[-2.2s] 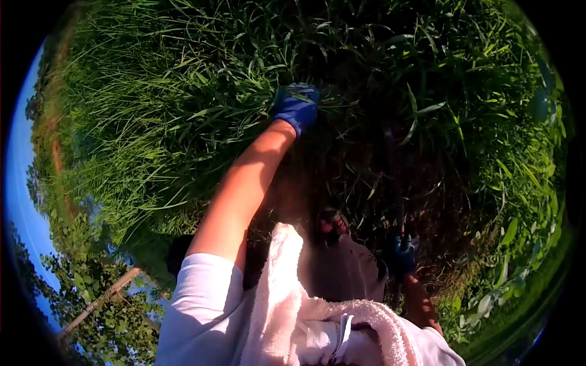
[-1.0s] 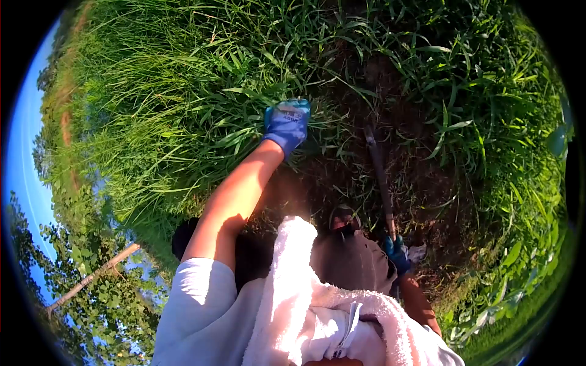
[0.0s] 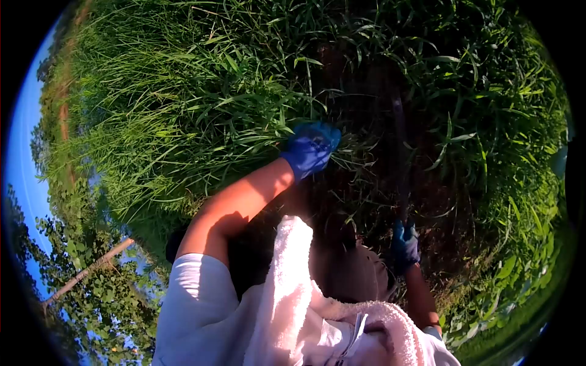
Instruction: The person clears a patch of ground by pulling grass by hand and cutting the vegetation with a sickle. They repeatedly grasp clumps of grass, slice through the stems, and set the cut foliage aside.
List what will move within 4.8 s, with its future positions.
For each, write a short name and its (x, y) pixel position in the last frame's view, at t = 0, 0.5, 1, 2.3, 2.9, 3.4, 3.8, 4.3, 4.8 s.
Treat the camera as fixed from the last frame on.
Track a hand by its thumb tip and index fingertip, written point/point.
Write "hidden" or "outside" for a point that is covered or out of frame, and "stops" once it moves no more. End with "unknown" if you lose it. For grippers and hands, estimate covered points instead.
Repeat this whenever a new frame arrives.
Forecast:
long-handled sickle: (402, 151) (372, 126) (355, 135) (346, 141) (343, 145) (373, 185) (330, 147) (371, 184) (358, 193)
bunch of cut grass: (311, 139) (277, 88) (273, 109) (258, 129) (257, 150) (284, 189) (250, 151) (285, 213) (267, 189)
left hand: (323, 133)/(328, 124) (299, 100)/(297, 93) (291, 120)/(290, 115) (270, 140)/(271, 129) (270, 151)/(270, 127) (293, 194)/(295, 182) (258, 160)/(261, 147) (282, 214)/(279, 204) (266, 192)/(265, 189)
right hand: (398, 217)/(398, 216) (388, 197)/(392, 199) (377, 192)/(382, 193) (369, 196)/(366, 205) (369, 200)/(372, 201) (390, 248)/(389, 244) (363, 196)/(369, 199) (393, 252)/(393, 248) (386, 249)/(391, 248)

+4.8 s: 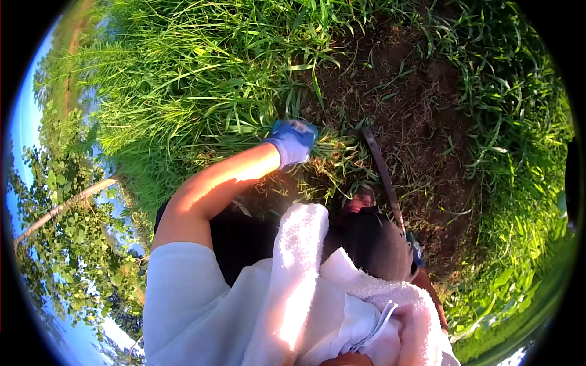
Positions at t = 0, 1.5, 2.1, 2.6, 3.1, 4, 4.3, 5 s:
long-handled sickle: (384, 174) (350, 124) (327, 120) (324, 104) (359, 154) (421, 91) (381, 80) (393, 72)
bunch of cut grass: (300, 142) (259, 111) (249, 116) (247, 126) (251, 145) (333, 99) (309, 39) (296, 61)
left hand: (299, 145)/(298, 142) (274, 119)/(271, 113) (257, 126)/(254, 119) (251, 134)/(249, 116) (244, 150)/(245, 140) (336, 111)/(336, 96) (317, 53)/(318, 39) (302, 57)/(307, 51)
right hand: (400, 235)/(401, 236) (382, 180)/(388, 184) (363, 168)/(372, 174) (358, 157)/(365, 160) (388, 196)/(396, 201) (414, 163)/(409, 171) (393, 136)/(393, 145) (399, 138)/(395, 141)

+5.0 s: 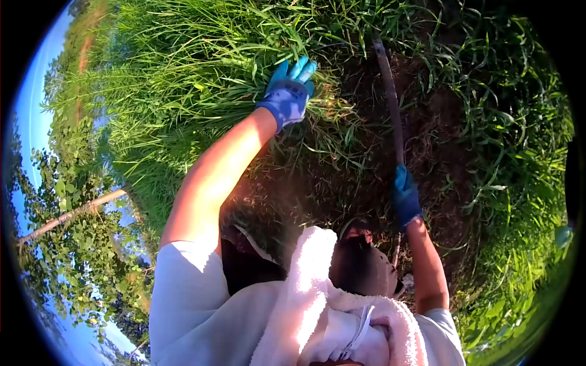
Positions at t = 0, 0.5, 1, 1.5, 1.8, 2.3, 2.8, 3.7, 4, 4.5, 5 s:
long-handled sickle: (394, 105) (375, 135) (336, 108) (372, 103) (331, 94) (363, 133) (319, 117) (347, 170) (275, 129) (282, 144) (284, 156)
bunch of cut grass: (295, 99) (284, 92) (266, 93) (275, 122) (257, 75) (266, 143) (237, 100) (250, 187) (227, 170) (220, 158) (219, 157)
left hand: (300, 96)/(305, 88) (290, 104)/(290, 94) (271, 93)/(271, 81) (267, 121)/(275, 111) (270, 71)/(264, 63) (277, 146)/(274, 125) (253, 112)/(247, 113) (249, 191)/(252, 171) (228, 172)/(231, 152) (227, 163)/(227, 151) (220, 160)/(221, 151)
right hand: (396, 175)/(394, 176) (389, 198)/(391, 201) (362, 151)/(369, 157) (392, 174)/(390, 180) (346, 125)/(357, 133) (389, 197)/(390, 195) (345, 161)/(357, 166) (377, 222)/(384, 225) (313, 170)/(328, 173) (308, 193)/(322, 194) (303, 188)/(319, 189)

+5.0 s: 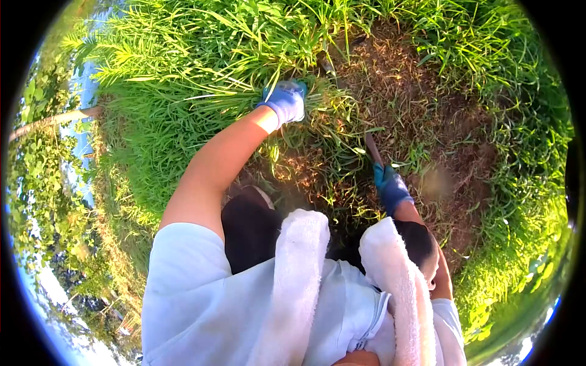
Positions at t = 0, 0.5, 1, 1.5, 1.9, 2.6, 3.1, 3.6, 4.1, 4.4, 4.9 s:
long-handled sickle: (364, 133) (397, 100) (368, 132) (342, 107) (383, 171) (343, 137) (357, 91) (358, 92) (295, 126) (383, 133) (372, 116)
bunch of cut grass: (289, 101) (295, 120) (276, 95) (262, 104) (255, 143) (243, 139) (187, 251) hidden hidden hidden hidden
left hand: (293, 105)/(293, 95) (300, 128)/(303, 108) (285, 104)/(281, 95) (260, 106)/(260, 82) (259, 153)/(255, 138) (253, 144)/(245, 134) (194, 240)/(186, 232) (183, 239)/(181, 237) (243, 143)/(243, 143) (271, 184)/(274, 184) (255, 155)/(255, 155)
right hand: (379, 172)/(386, 178) (399, 164)/(402, 165) (386, 187)/(392, 192) (369, 162)/(377, 164) (402, 214)/(406, 217) (378, 184)/(388, 183) (394, 166)/(394, 162) (402, 158)/(401, 160) (345, 170)/(358, 161) (399, 194)/(404, 193) (398, 194)/(401, 193)

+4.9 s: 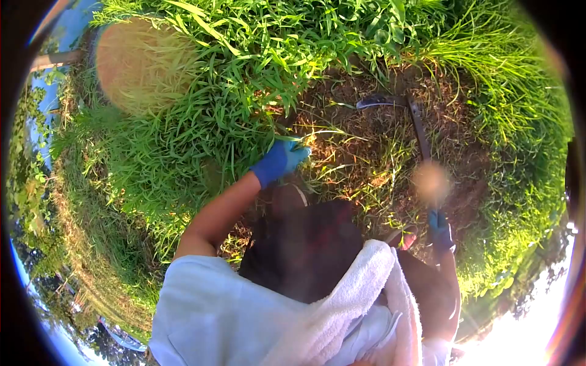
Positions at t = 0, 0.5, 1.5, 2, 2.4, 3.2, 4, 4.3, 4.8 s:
long-handled sickle: (423, 145) (435, 137) (510, 147) (507, 188) (481, 174) (446, 195) (432, 192) (478, 156) (453, 170)
bunch of cut grass: hidden hidden hidden hidden hidden (489, 127) (467, 139) (495, 112) (480, 107)
left hand: (312, 152)/(307, 151) (315, 102)/(313, 94) (377, 95)/(362, 86) (443, 105)/(435, 98) (451, 126)/(445, 121) (489, 136)/(486, 133) (470, 151)/(465, 149) (497, 120)/(497, 122) (481, 124)/(477, 122)
right hand: (433, 215)/(432, 213) (440, 211)/(443, 211) (485, 191)/(480, 194) (481, 204)/(478, 209) (465, 196)/(462, 202) (432, 227)/(421, 227) (421, 230)/(413, 230) (469, 172)/(462, 174) (442, 201)/(437, 201)

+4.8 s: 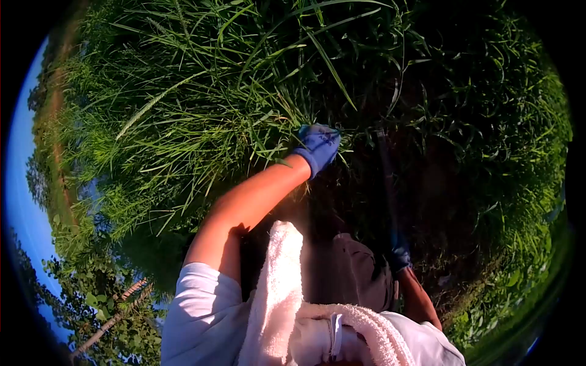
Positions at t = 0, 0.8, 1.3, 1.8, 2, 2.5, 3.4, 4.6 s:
long-handled sickle: (388, 176) (360, 149) (388, 181) (330, 134) (359, 165) (298, 134) (301, 132) (346, 189)
bunch of cut grass: (309, 132) (280, 114) (269, 159) (243, 126) (248, 142) (225, 124) (224, 154) (244, 200)
left hand: (330, 143)/(328, 143) (300, 103)/(293, 102) (294, 164)/(292, 165) (265, 127)/(260, 128) (266, 146)/(265, 147) (244, 124)/(240, 110) (246, 150)/(239, 138) (254, 198)/(257, 197)
right hand: (391, 229)/(392, 227) (372, 194)/(377, 197) (395, 234)/(397, 234) (354, 187)/(363, 189) (376, 219)/(383, 217) (329, 171)/(339, 170) (338, 180)/(345, 181) (379, 246)/(384, 246)

